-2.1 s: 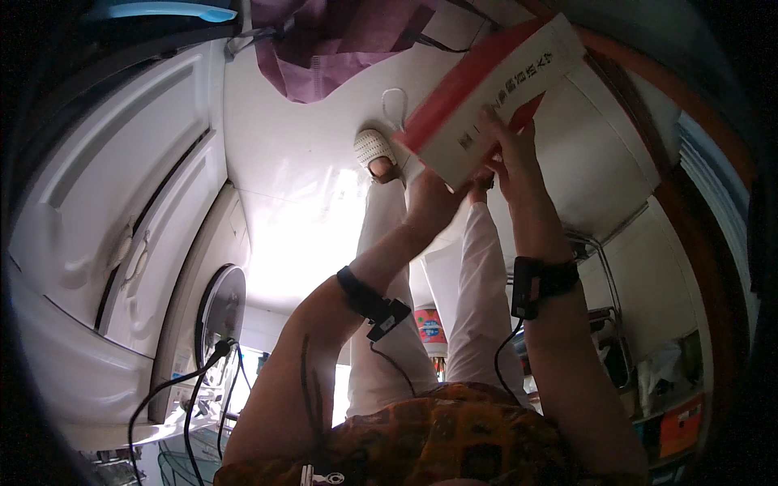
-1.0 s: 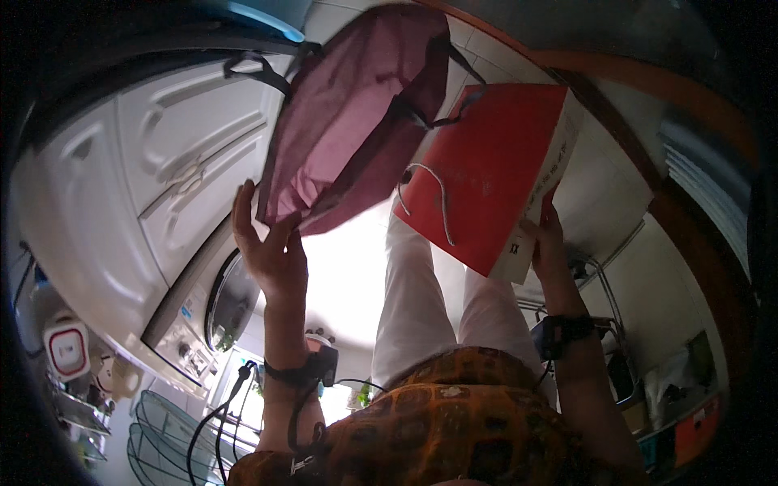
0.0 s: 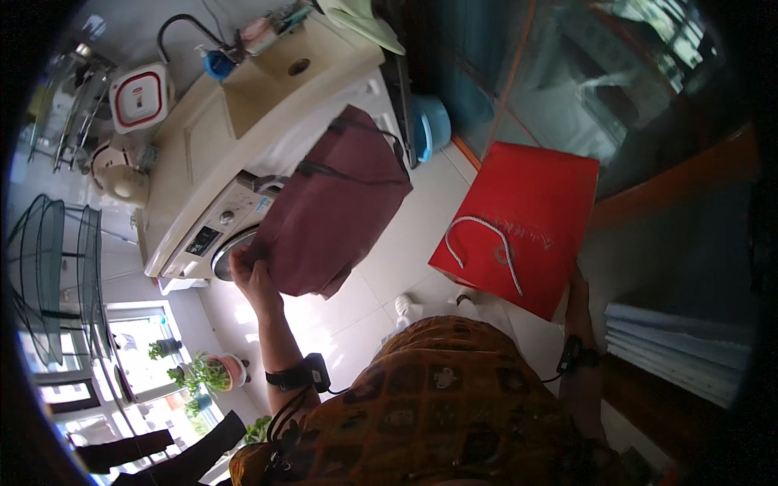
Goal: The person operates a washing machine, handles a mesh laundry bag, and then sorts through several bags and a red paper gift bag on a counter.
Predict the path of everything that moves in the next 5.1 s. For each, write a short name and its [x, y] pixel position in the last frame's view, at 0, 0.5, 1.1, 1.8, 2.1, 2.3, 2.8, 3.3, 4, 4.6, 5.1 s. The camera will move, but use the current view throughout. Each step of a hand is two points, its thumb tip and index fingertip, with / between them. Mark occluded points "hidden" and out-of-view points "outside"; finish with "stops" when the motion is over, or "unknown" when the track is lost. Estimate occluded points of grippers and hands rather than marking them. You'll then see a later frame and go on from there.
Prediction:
red paper gift bag: [520, 226] [424, 202] [270, 254] [243, 299] [250, 302] [254, 305] [261, 308] [282, 298] [249, 235] [254, 263] [263, 259]
purple fabric tote bag: [331, 207] [266, 333] [212, 393] [232, 387] [247, 389] [248, 393] [180, 377] [217, 393] [279, 348] [302, 345] [279, 355]
left hand: [259, 264]/[249, 245] [237, 335]/[235, 312] [217, 350]/[170, 332] [218, 345]/[213, 347] [225, 346]/[223, 348] [228, 346]/[224, 346] [225, 356]/[217, 351] [220, 352]/[217, 339] [213, 282]/[216, 283] [238, 291]/[239, 285] [230, 286]/[232, 279]
right hand: [575, 262]/[565, 261] [504, 254]/[501, 243] [342, 252]/[330, 242] [301, 259]/[276, 263] [323, 271]/[296, 268] [341, 280]/[316, 268] [365, 293]/[347, 262] [380, 308]/[366, 266] [344, 303]/[371, 218] [335, 307]/[318, 261] [335, 285]/[333, 235]

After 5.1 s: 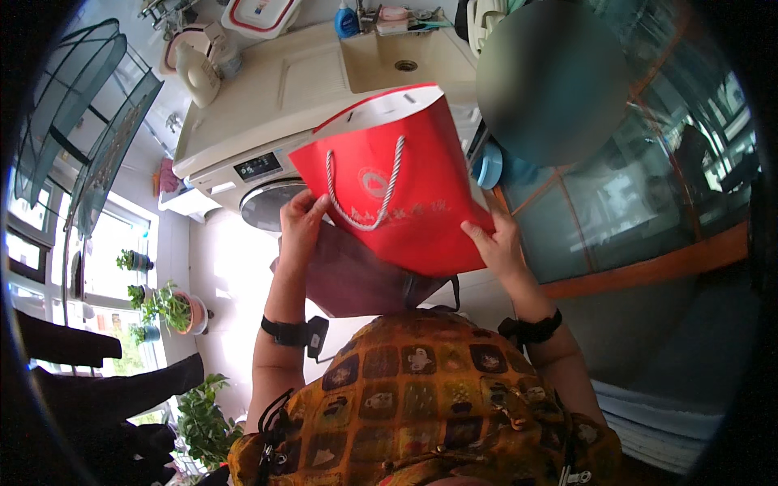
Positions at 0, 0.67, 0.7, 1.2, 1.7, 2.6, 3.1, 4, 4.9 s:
red paper gift bag: [395, 182] [416, 169] [418, 169] [389, 176] [352, 210] [386, 206] [397, 211] [391, 210] [383, 199]
purple fabric tote bag: [359, 279] [363, 264] [360, 261] [362, 277] [347, 290] [332, 286] [340, 281] [326, 280] [345, 267]
left hand: [328, 198]/[330, 194] [352, 180]/[353, 178] [352, 181]/[353, 179] [318, 203]/[322, 197] [281, 212]/[286, 204] [306, 219]/[310, 213] [307, 221]/[288, 193] [310, 220]/[285, 171] [349, 221]/[366, 202]
right hand: [461, 224]/[477, 187] [480, 208]/[480, 179] [480, 212]/[477, 184] [473, 273]/[469, 196] [455, 281]/[453, 216] [486, 237]/[488, 198] [485, 238]/[500, 195] [474, 243]/[498, 198] [467, 246]/[490, 202]

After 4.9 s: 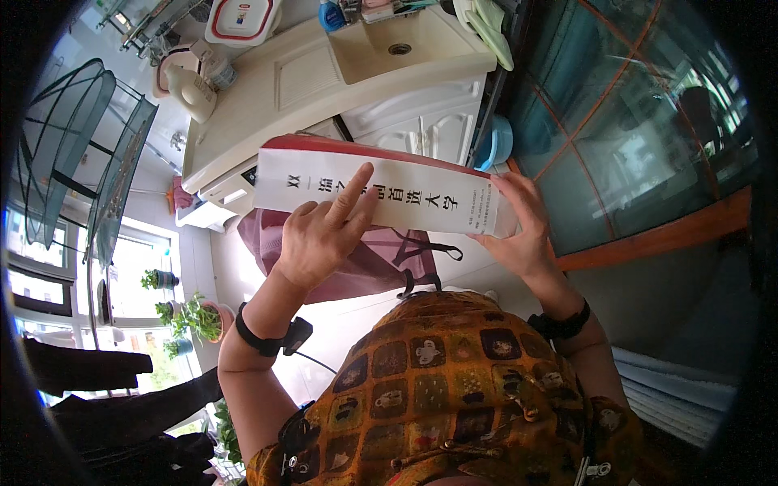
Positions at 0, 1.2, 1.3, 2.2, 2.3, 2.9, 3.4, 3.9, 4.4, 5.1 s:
red paper gift bag: [383, 188] [397, 189] [401, 185] [501, 55] [493, 47] [591, 116] [578, 103] [540, 70] [450, 83] [287, 85]
purple fabric tote bag: [353, 261] [368, 260] [373, 257] [339, 255] [346, 253] [409, 232] [346, 221] [390, 233] [383, 240] [318, 268]
left hand: [352, 214]/[366, 193] [359, 193]/[368, 184] [364, 196]/[373, 186] [371, 197]/[356, 162] [385, 178]/[375, 146] [424, 187]/[415, 146] [411, 166]/[408, 143] [403, 181]/[393, 142] [380, 171]/[371, 149] [284, 249]/[280, 242]
right hand: [478, 227]/[495, 178] [480, 225]/[499, 176] [481, 220]/[498, 169] [550, 159]/[545, 141] [549, 160]/[544, 141] [563, 180]/[557, 150] [560, 171]/[567, 146] [547, 164]/[557, 134] [509, 159]/[511, 138] [395, 90]/[385, 79]

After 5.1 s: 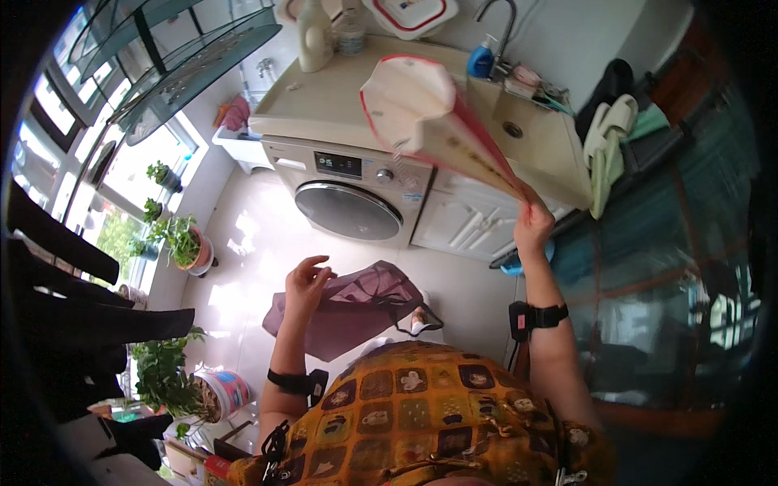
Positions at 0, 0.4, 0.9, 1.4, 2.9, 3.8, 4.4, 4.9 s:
red paper gift bag: [435, 122] [385, 107] [369, 113] [367, 106] [375, 109] stops
purple fabric tote bag: [350, 307] [314, 287] [335, 223] [307, 179] [282, 216] [271, 260] [271, 289] [285, 292]
left hand: [328, 270]/[327, 259] [282, 258]/[278, 250] [318, 187]/[304, 169] [341, 142]/[324, 121] [250, 225]/[213, 214] [212, 279]/[216, 286] [246, 260]/[229, 260] [271, 383]/[277, 381]
right hand: [520, 200]/[521, 185] [429, 134]/[421, 119] [400, 135]/[399, 130] [359, 92]/[356, 74] [321, 188]/[309, 181] [305, 191]/[307, 144] [262, 233]/[244, 228] [284, 187]/[286, 184]

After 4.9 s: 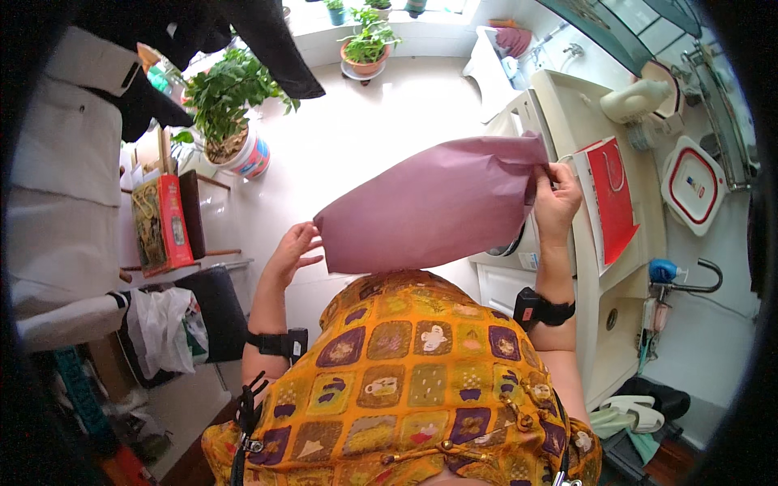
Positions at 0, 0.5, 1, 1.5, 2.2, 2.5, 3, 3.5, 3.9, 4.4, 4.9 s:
purple fabric tote bag: [432, 207] [410, 196] [424, 202] [440, 203] [423, 194] [413, 204] [449, 184] [473, 174] [469, 154] [441, 180] [399, 255]
left hand: [313, 226]/[313, 224] [293, 179]/[289, 179] [312, 174]/[304, 153] [331, 189]/[327, 165] [297, 99]/[300, 117] [285, 107]/[282, 114] [421, 153]/[425, 137] [379, 102]/[375, 74] [327, 107]/[337, 83] [325, 157]/[333, 153] [379, 220]/[383, 184]
right hand: [540, 167]/[543, 167] [532, 190]/[529, 192] [535, 210]/[536, 208] [551, 210]/[548, 207] [543, 217]/[552, 177] [530, 202]/[528, 191] [505, 227]/[535, 163] [581, 240]/[599, 177] [528, 195]/[528, 179] [543, 201]/[526, 193] [510, 264]/[495, 248]

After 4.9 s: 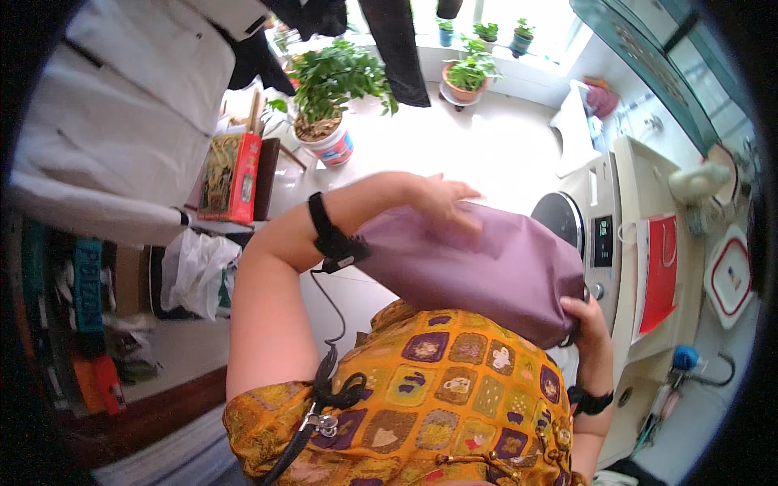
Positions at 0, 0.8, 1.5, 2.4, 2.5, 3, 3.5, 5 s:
purple fabric tote bag: [474, 267] [474, 277] [519, 245] [468, 295] [469, 293] [483, 287] [524, 176] [505, 186]
left hand: [467, 230]/[476, 200] [402, 319]/[433, 278] [502, 220]/[521, 195] [476, 296]/[479, 298] [456, 280]/[462, 274] [462, 271]/[473, 251] [494, 178]/[495, 162] [509, 206]/[505, 184]
right hand: [567, 301]/[556, 285] [539, 328]/[528, 307] [542, 296]/[533, 273] [491, 296]/[477, 302] [491, 301]/[476, 309] [539, 282]/[503, 275] [509, 276]/[505, 270] [482, 238]/[511, 201]

